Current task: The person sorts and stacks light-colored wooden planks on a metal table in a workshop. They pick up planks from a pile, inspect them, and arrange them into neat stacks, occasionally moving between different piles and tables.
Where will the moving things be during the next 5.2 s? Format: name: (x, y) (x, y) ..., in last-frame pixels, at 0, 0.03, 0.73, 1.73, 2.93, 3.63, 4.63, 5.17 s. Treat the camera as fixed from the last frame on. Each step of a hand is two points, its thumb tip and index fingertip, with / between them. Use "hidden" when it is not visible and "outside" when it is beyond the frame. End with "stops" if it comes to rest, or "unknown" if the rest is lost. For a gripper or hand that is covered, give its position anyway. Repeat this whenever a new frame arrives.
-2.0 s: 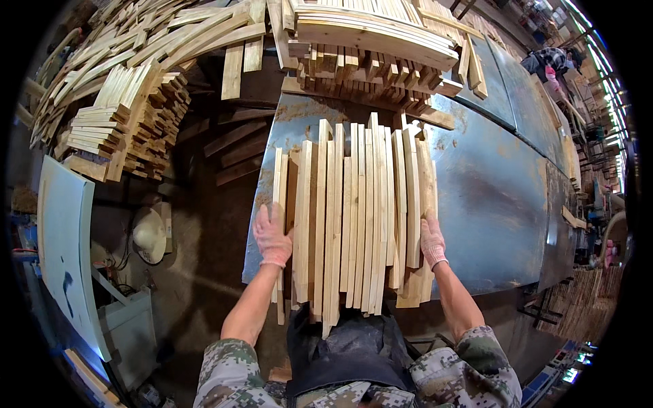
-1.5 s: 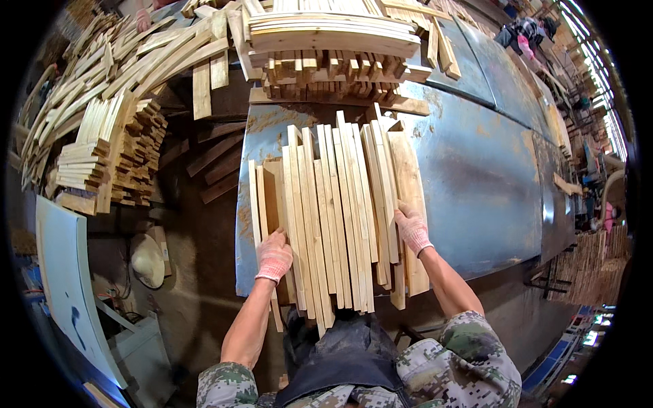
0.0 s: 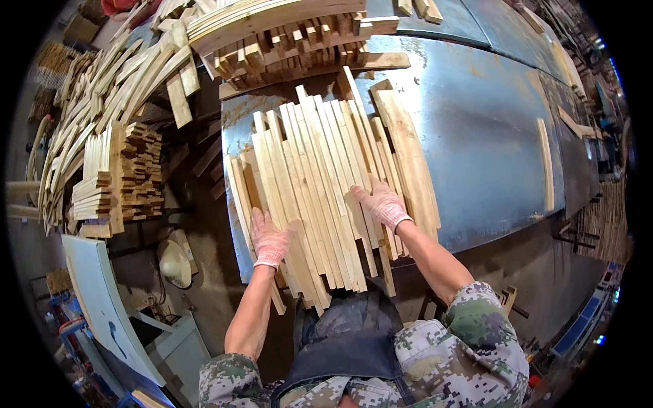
first bundle of wooden slats: (311, 202) (312, 202) (327, 188) (127, 289) (152, 377) (160, 388) hidden hidden
left hand: (296, 223)/(260, 208) (298, 222)/(261, 207) (302, 223)/(274, 197) (130, 335)/(117, 328) (149, 389)/(152, 397) (159, 403)/(161, 406) (214, 307)/(218, 292) (268, 241)/(265, 234)
right hand: (352, 190)/(374, 178) (351, 189)/(374, 177) (367, 184)/(382, 190) (114, 296)/(118, 287) (142, 380)/(135, 368) (160, 395)/(159, 388) (256, 320)/(276, 309) (268, 284)/(286, 279)

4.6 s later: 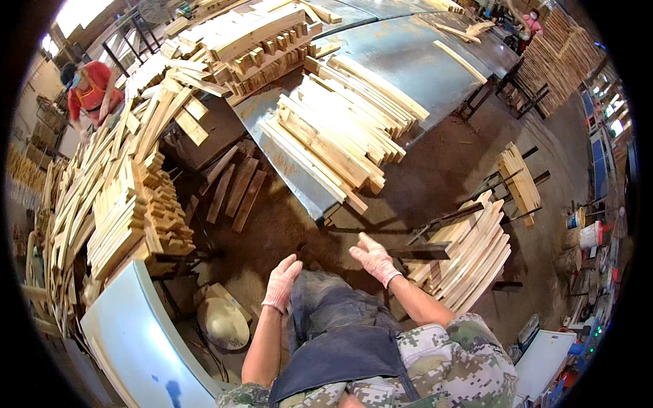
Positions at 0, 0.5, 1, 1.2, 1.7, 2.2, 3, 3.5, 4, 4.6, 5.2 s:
second bundle of wooden slats: (332, 133) (332, 133) (326, 138) (325, 138) (326, 136) (308, 161) (304, 160) (236, 208) (205, 399) outside outside
few wooden planks: (306, 163) (296, 177) (284, 191) (293, 181) (299, 171) hidden hidden hidden hidden hidden hidden
left hand: (299, 262)/(294, 255) (318, 179)/(311, 184) (298, 187)/(293, 188) (307, 178)/(302, 182) (303, 173)/(297, 177) (265, 184)/(272, 185) (272, 189)/(278, 198) (227, 263)/(223, 253) outside outside outside
right hand: (351, 250)/(361, 235) (340, 211)/(352, 205) (351, 194)/(351, 202) (362, 195)/(355, 201) (393, 148)/(403, 143) (364, 166)/(366, 168) (329, 147)/(334, 147) (268, 158)/(260, 158) (164, 339)/(169, 339) outside outside

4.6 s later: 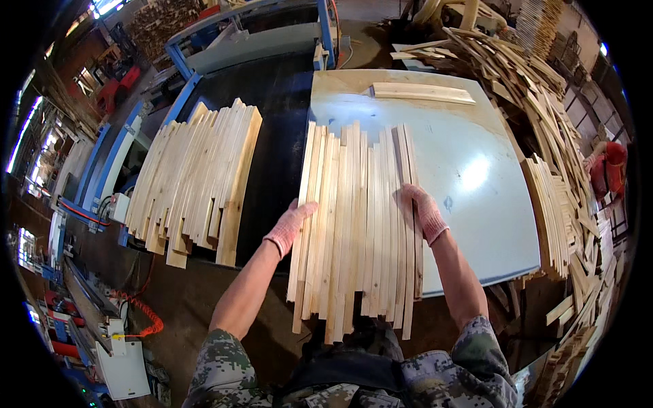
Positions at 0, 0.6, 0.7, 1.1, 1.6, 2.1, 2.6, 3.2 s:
second bundle of wooden slats: (355, 226) (289, 184) (287, 183) (276, 185) (270, 182) (267, 177) (265, 179) (231, 177)
small bunch of wooden slats: hidden hidden hidden (322, 176) (321, 173) (348, 173) (358, 165) (347, 174)
left hand: (314, 202)/(316, 202) (254, 183)/(246, 163) (259, 190)/(251, 164) (271, 194)/(261, 165) (279, 201)/(274, 170) (303, 207)/(297, 176) (303, 206)/(296, 175) (213, 207)/(209, 184)
right hand: (407, 186)/(402, 191) (333, 135)/(332, 141) (331, 139)/(340, 147) (306, 175)/(339, 143) (300, 174)/(329, 145) (339, 170)/(360, 143) (305, 180)/(326, 159) (319, 184)/(333, 158)

